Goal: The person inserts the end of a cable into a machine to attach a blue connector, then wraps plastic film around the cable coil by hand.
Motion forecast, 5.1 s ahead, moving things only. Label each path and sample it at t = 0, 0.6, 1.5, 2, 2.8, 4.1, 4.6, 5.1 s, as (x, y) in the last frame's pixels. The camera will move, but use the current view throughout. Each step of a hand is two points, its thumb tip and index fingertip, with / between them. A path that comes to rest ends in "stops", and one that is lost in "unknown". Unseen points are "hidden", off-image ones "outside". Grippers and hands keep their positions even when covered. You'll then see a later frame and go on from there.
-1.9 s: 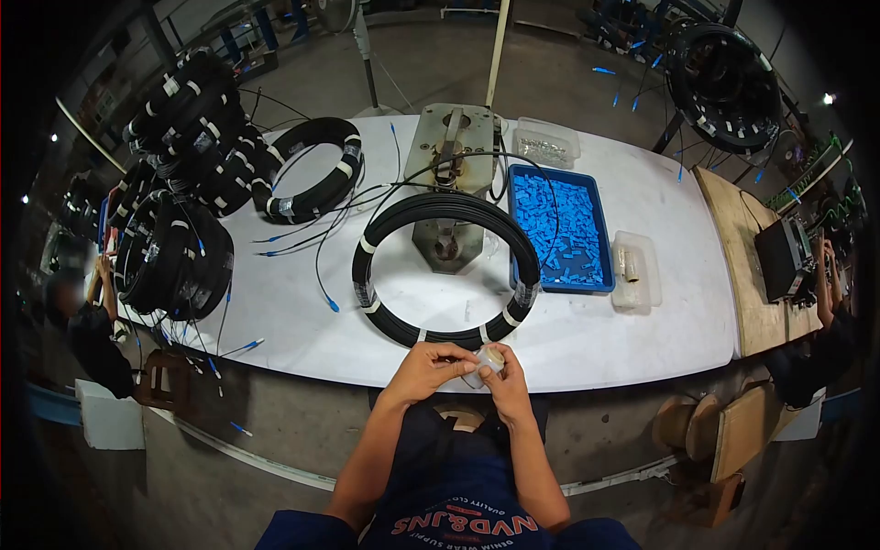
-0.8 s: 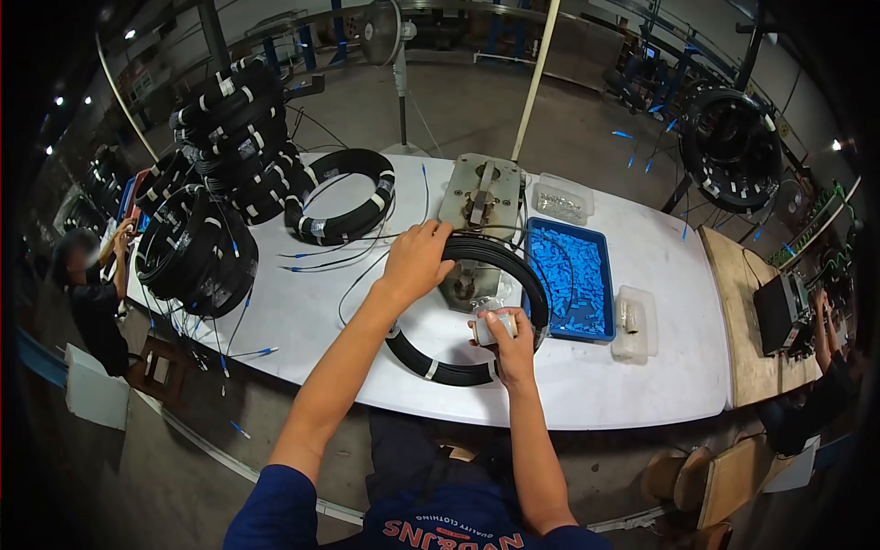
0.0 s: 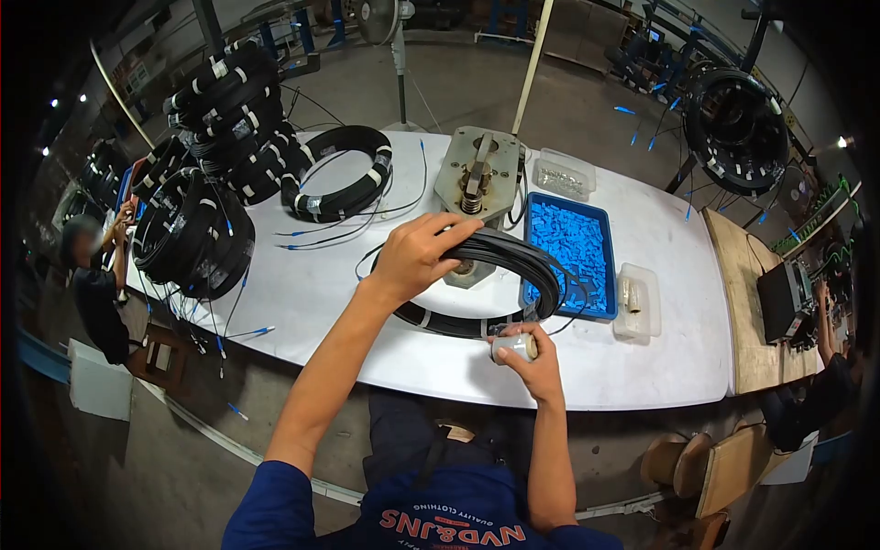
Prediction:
small roll of clear plastic film: (513, 348) (469, 356) stops
left hand: (457, 265)/(481, 223) (486, 255)/(505, 220) (465, 247)/(470, 215) (437, 226)/(435, 216) (407, 229)/(412, 226) (469, 240)/(481, 216) (488, 249)/(468, 225) (484, 259)/(467, 215)
right hand: (494, 353)/(503, 335) (452, 370)/(466, 338) (515, 241)/(520, 232) (521, 238)/(521, 229) (520, 226)/(510, 229) (513, 237)/(510, 226) (514, 236)/(513, 227) (534, 310)/(552, 289)

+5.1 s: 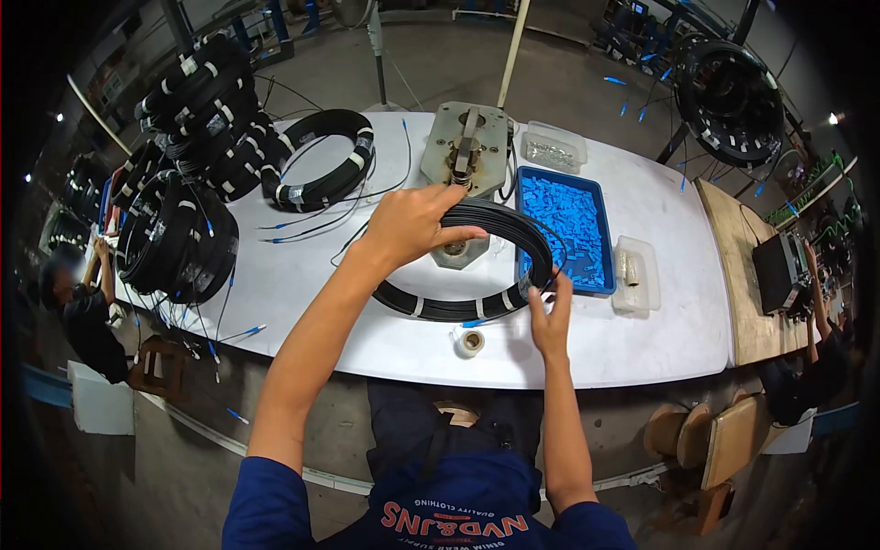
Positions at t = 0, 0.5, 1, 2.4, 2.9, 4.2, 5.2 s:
black cable coil with white tape bands: (458, 260) (452, 259) (455, 261) (466, 262) (464, 267) (465, 268) (453, 277)
small roll of clear plastic film: (470, 342) (470, 342) (470, 342) (469, 250) (471, 244) (473, 202) (467, 212)
left hand: (480, 240)/(458, 195) (460, 237)/(439, 195) (475, 238)/(458, 191) (481, 230)/(483, 192) (485, 243)/(487, 209) (486, 249)/(491, 202) (487, 263)/(490, 211)
right hand: (533, 290)/(550, 267) (553, 284)/(553, 270) (548, 276)/(554, 261) (466, 258)/(475, 236) (459, 239)/(465, 226) (467, 226)/(490, 188) (488, 206)/(474, 209)

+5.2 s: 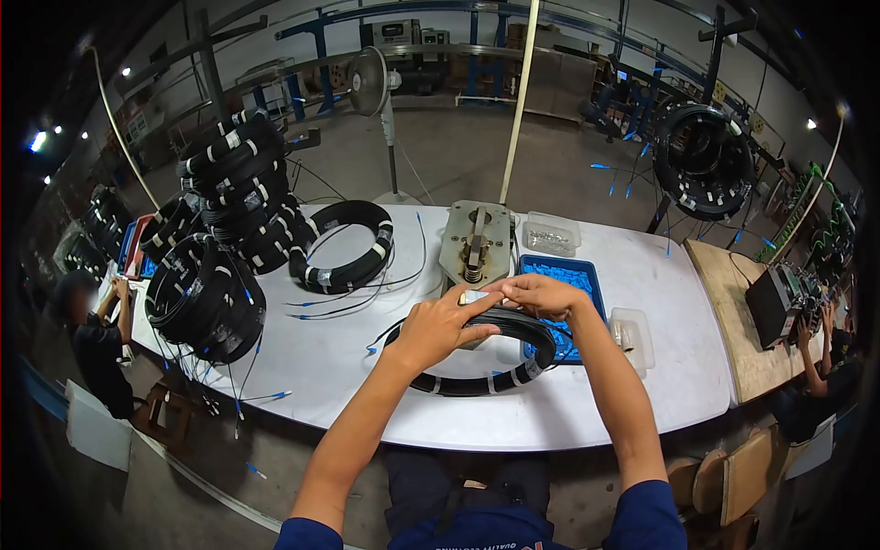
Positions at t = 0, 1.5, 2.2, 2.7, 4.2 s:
black cable coil with white tape bands: (470, 351) (468, 341) (463, 341) (467, 336) (481, 336)
small roll of clear plastic film: (480, 298) (502, 258) (480, 280) (475, 335) (487, 351)
left hand: (497, 338)/(498, 297) (496, 318)/(457, 244) (484, 308)/(465, 292) (472, 306)/(466, 280) (486, 305)/(481, 283)
right hand: (496, 293)/(485, 296) (527, 236)/(505, 258) (484, 248)/(474, 267) (488, 316)/(470, 312) (491, 331)/(474, 319)

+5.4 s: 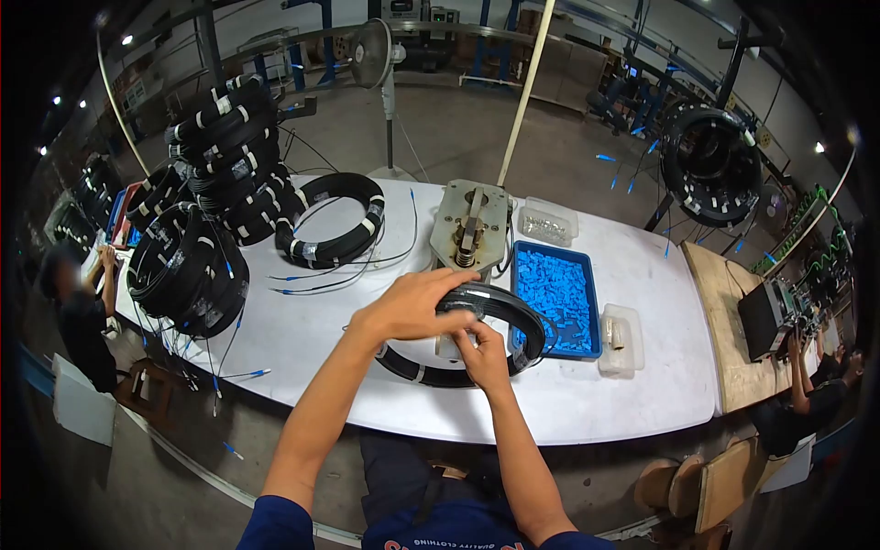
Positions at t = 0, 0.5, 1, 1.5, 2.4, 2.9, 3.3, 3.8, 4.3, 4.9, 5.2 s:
small roll of clear plastic film: (458, 342) (460, 338) (469, 288) (460, 281) (477, 262) (494, 247) (476, 328) (482, 359) (480, 362) (457, 341) (457, 345)
left hand: (469, 314)/(473, 274) (471, 322)/(461, 286) (474, 314)/(445, 252) (456, 281)/(443, 280) (474, 266)/(447, 253) (490, 319)/(461, 281) (467, 301)/(460, 281) (490, 303)/(460, 279) (476, 312)/(455, 284) (474, 318)/(452, 286) (472, 315)/(449, 291)
right hand: (452, 330)/(450, 327) (449, 340)/(449, 330) (454, 299)/(475, 263) (441, 298)/(470, 251) (475, 272)/(475, 260) (494, 243)/(487, 234) (465, 354)/(476, 310) (483, 362)/(473, 315) (479, 371)/(459, 326) (457, 351)/(447, 332) (457, 331)/(449, 332)

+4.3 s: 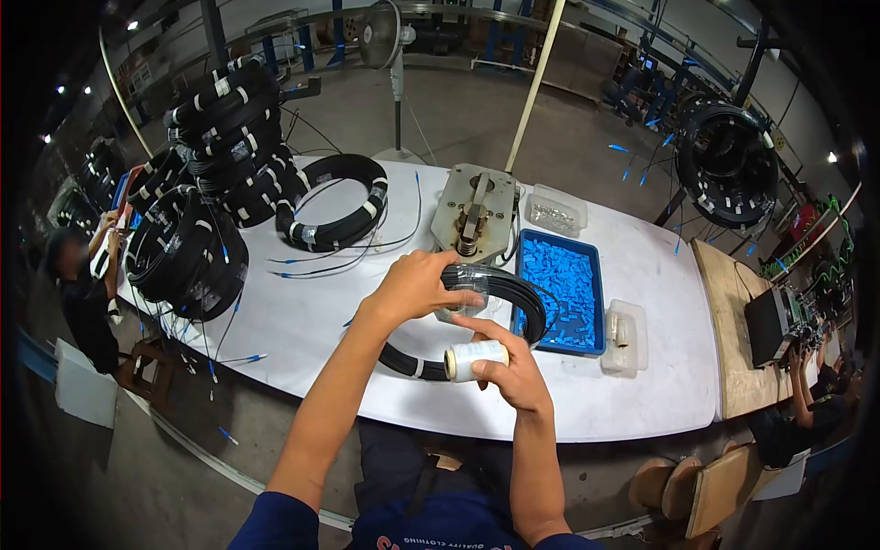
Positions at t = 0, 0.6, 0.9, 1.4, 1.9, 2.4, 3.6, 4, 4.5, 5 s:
black cable coil with white tape bands: (457, 322) (454, 325) (455, 325) (457, 330) (464, 332) (463, 347) (465, 336) (466, 354) (471, 341) (465, 334)
small roll of clear plastic film: (476, 360) (455, 334) (455, 339) (452, 340) (454, 349) (473, 297) (463, 350) (480, 298) (474, 324) (469, 345)
left hand: (475, 305)/(454, 274) (473, 311)/(451, 277) (471, 308)/(448, 281) (477, 320)/(451, 286) (489, 319)/(473, 274) (484, 337)/(472, 314) (458, 315)/(450, 290) (473, 339)/(466, 316) (468, 310)/(468, 291) (462, 293)/(461, 278)
right hand: (474, 370)/(456, 321) (454, 344)/(445, 324) (454, 323)/(447, 324) (448, 327)/(444, 317) (458, 327)/(448, 328) (483, 294)/(478, 299) (461, 329)/(453, 319) (492, 288)/(486, 289) (448, 351)/(456, 336) (467, 357)/(477, 336)

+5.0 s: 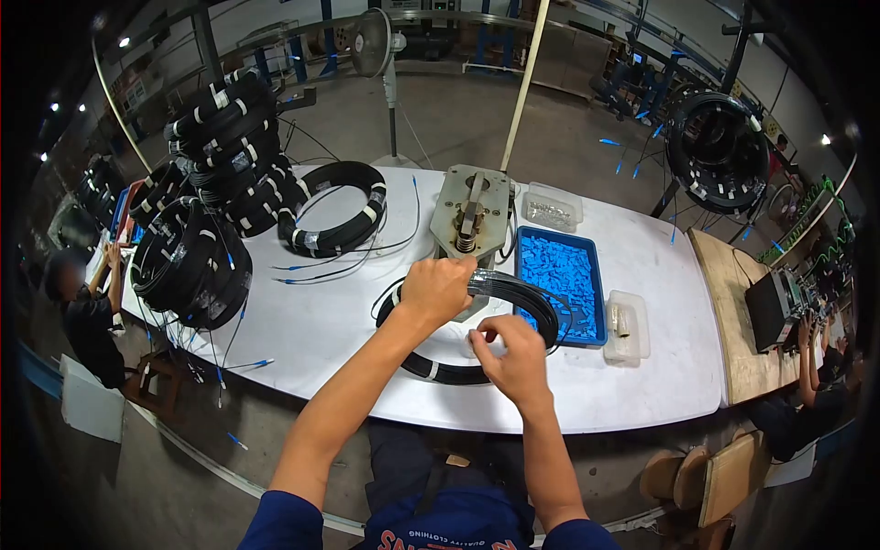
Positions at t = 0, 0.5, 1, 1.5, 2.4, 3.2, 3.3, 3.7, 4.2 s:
black cable coil with white tape bands: (467, 327) (475, 326) (477, 334) (469, 348) (446, 337) (453, 336) (452, 338) (449, 350) (426, 356)
left hand: (462, 288)/(461, 273) (438, 302)/(434, 283) (419, 332)/(412, 323) (411, 348)/(404, 339) (382, 347)/(381, 349) (386, 365)/(403, 384) (405, 377)/(419, 392) (452, 397)/(458, 413) (333, 350)/(329, 345)
right hand: (470, 348)/(479, 328) (518, 309)/(523, 291) (534, 326)/(540, 315) (528, 357)/(531, 356) (500, 357)/(505, 354) (513, 342)/(524, 331) (509, 341)/(522, 328) (494, 351)/(506, 322) (463, 345)/(462, 315)

